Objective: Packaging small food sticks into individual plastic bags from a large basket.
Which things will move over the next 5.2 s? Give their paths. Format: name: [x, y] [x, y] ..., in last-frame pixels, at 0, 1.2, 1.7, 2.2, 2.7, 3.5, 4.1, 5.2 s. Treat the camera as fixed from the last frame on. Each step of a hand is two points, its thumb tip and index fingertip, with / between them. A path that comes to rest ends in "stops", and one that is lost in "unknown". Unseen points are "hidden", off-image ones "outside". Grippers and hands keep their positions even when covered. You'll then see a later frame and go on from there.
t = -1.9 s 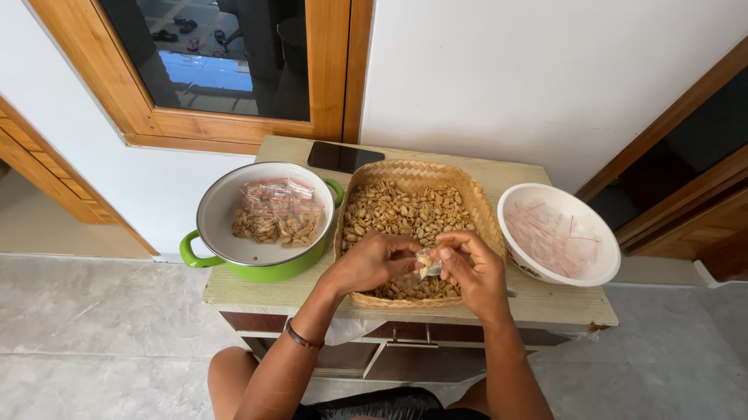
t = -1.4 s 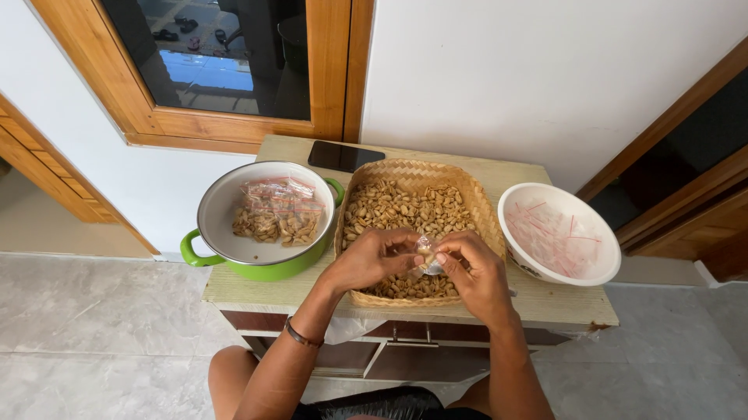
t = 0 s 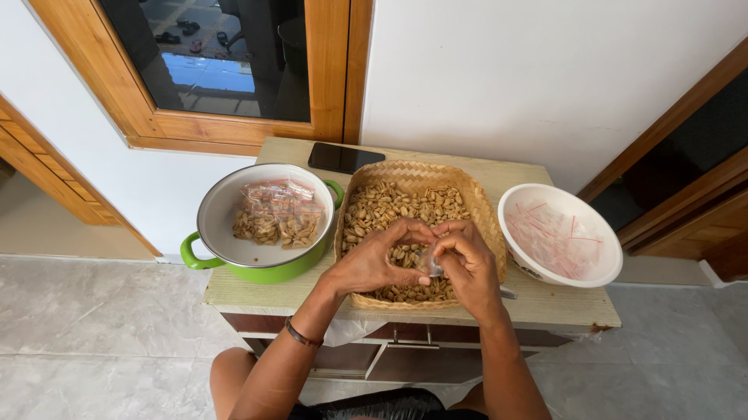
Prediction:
metal spoon: [463, 280] [463, 280] [461, 274] [457, 270] [506, 239] [458, 215] [448, 277] [467, 284]
small clear zip bag: [430, 259] [404, 235] [402, 231] [405, 231] [411, 237] [412, 241] [410, 235] [416, 252]
left hand: [431, 284]/[431, 233] [411, 248]/[405, 214] [408, 244]/[401, 210] [412, 248]/[405, 210] [420, 258]/[415, 213] [421, 264]/[420, 218] [418, 259]/[415, 214] [418, 245]/[415, 232]
right hand: [441, 248]/[438, 256] [520, 284]/[528, 270] [492, 281]/[483, 276] [499, 284]/[491, 276] [570, 232]/[559, 232] [495, 190]/[494, 196] [498, 285]/[492, 284] [407, 266]/[415, 222]

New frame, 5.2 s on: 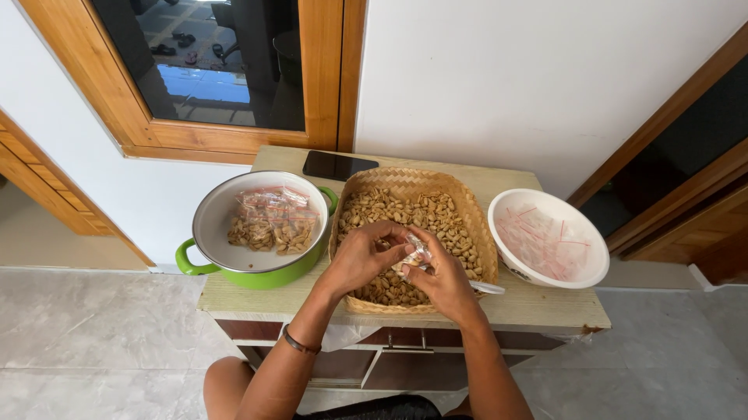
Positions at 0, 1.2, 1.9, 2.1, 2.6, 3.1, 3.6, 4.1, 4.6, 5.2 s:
small clear zip bag: [411, 255] [407, 261] [412, 257] [412, 256] [419, 252] [422, 252] [423, 261] [421, 265] [425, 263] [419, 265]
left hand: [413, 248]/[411, 236] [405, 246]/[410, 243] [412, 264]/[416, 241] [412, 263]/[416, 238] [413, 261]/[417, 229] [412, 265]/[417, 232] [409, 272]/[420, 235] [411, 269]/[421, 236] [416, 268]/[422, 250] [416, 261]/[419, 252]
right hand: [403, 269]/[410, 226] [421, 256]/[418, 255] [421, 257]/[428, 247] [416, 264]/[428, 245] [413, 267]/[429, 234] [418, 266]/[434, 234] [411, 274]/[418, 254] [416, 270]/[413, 261] [421, 268]/[421, 263] [418, 269]/[419, 263]

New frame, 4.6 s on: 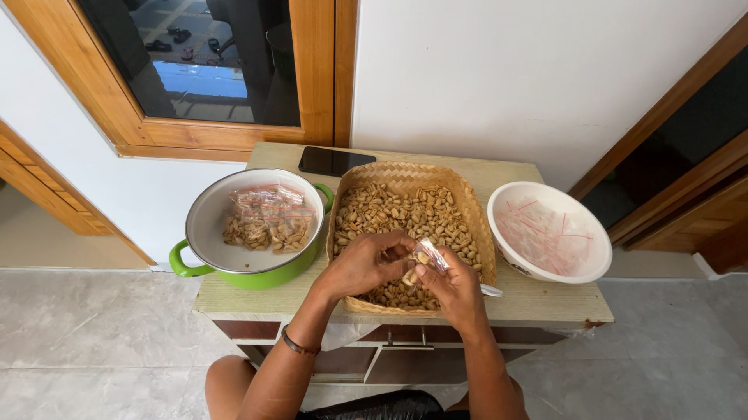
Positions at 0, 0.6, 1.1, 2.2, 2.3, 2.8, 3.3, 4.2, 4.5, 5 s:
small clear zip bag: [422, 260] [416, 262] [419, 258] [421, 256] [420, 255] [409, 250] [270, 206] [256, 222] [253, 232] hidden
left hand: [412, 265]/[418, 246] [412, 258]/[416, 249] [413, 272]/[419, 239] [414, 262]/[418, 228] [412, 261]/[417, 230] [410, 238]/[413, 231] [268, 186]/[268, 180] [248, 212]/[242, 212] [240, 206]/[243, 189] [252, 248]/[251, 237]
right hand: [418, 265]/[417, 260] [415, 266]/[416, 260] [427, 260]/[424, 257] [419, 266]/[431, 236] [417, 268]/[430, 234] [417, 271]/[435, 224] [420, 263]/[435, 227] [422, 264]/[430, 232] stops

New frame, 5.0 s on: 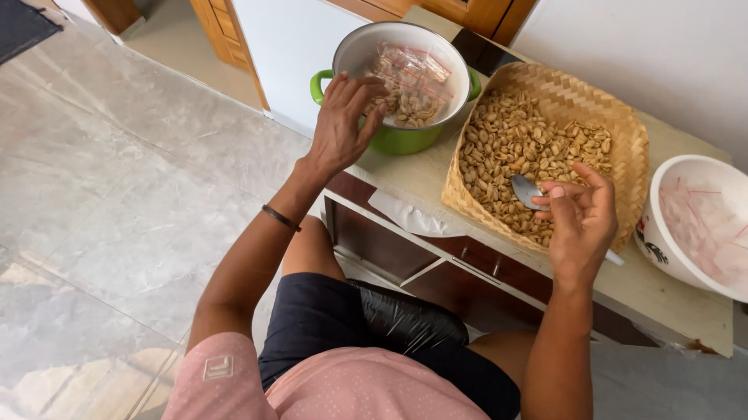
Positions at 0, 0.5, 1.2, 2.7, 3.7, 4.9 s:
metal spoon: [559, 219] [559, 219] [559, 219] [539, 142] [583, 157] [537, 169]
left hand: [386, 105]/[387, 95] [383, 106]/[392, 99] [391, 104]/[388, 107] [395, 134]/[384, 121] [389, 137]/[378, 126] [661, 208]/[662, 192]
right hand: [557, 189]/[577, 167] [562, 186]/[578, 165] [497, 177]/[534, 142] [560, 155]/[552, 158] [578, 169]/[565, 147] [580, 204]/[577, 191]

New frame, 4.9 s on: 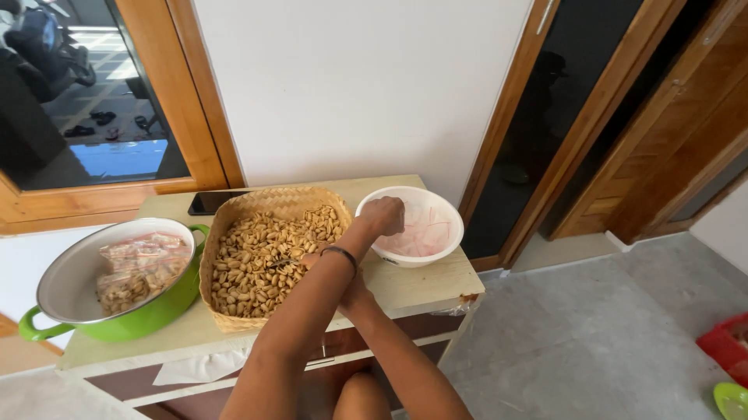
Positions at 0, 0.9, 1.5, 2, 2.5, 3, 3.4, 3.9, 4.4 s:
metal spoon: [294, 261] [299, 261] [288, 261] [277, 270] hidden hidden hidden hidden hidden
small clear zip bag: hidden [373, 199] [265, 240] [259, 243] [260, 268] [266, 276] stops
left hand: [404, 230]/[398, 220] [370, 186]/[376, 178] [247, 232]/[251, 228] [244, 244]/[245, 246] [250, 256]/[258, 263] [259, 262]/[269, 268] [257, 261]/[262, 274] [260, 266]/[266, 276] [261, 267]/[270, 279]
right hand: [342, 263]/[338, 256] [322, 274]/[329, 275] [314, 267]/[304, 264] [305, 266]/[299, 253] [262, 257]/[260, 249] [268, 264]/[273, 256] [278, 260]/[277, 260] [279, 266]/[277, 265] [282, 267]/[279, 264]

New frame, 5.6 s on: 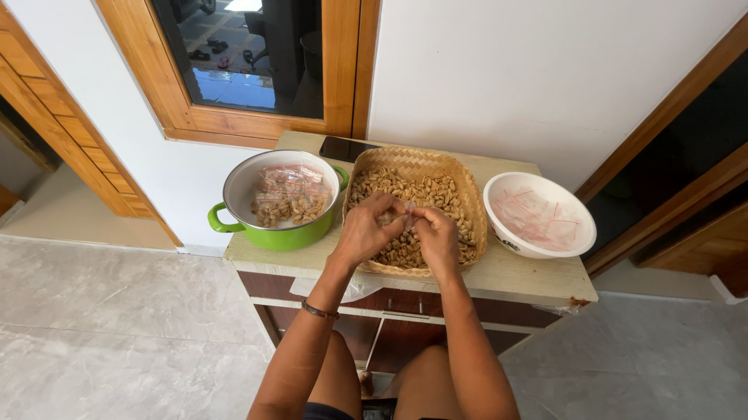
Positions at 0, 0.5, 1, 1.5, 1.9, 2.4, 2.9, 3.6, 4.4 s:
metal spoon: hidden hidden [431, 226] [441, 215] [465, 220] [450, 239] [464, 231] [473, 201] [454, 193]
small clear zip bag: [404, 217] [405, 217] [387, 199] [386, 198] [397, 198] [401, 207] [400, 205] [406, 214] [407, 220]
left hand: [405, 217]/[403, 213] [414, 233]/[416, 204] [407, 211]/[394, 178] [404, 210]/[390, 179] [416, 210]/[406, 178] [422, 220]/[404, 189] [418, 219]/[402, 186] [419, 232]/[411, 193] [416, 233]/[412, 198]
right hand: [418, 221]/[407, 213] [422, 220]/[410, 225] [458, 246]/[454, 239] [455, 224]/[453, 218] [503, 224]/[494, 222] [477, 229]/[461, 235] [510, 224]/[495, 229] [518, 166]/[497, 183] [485, 147]/[470, 172]

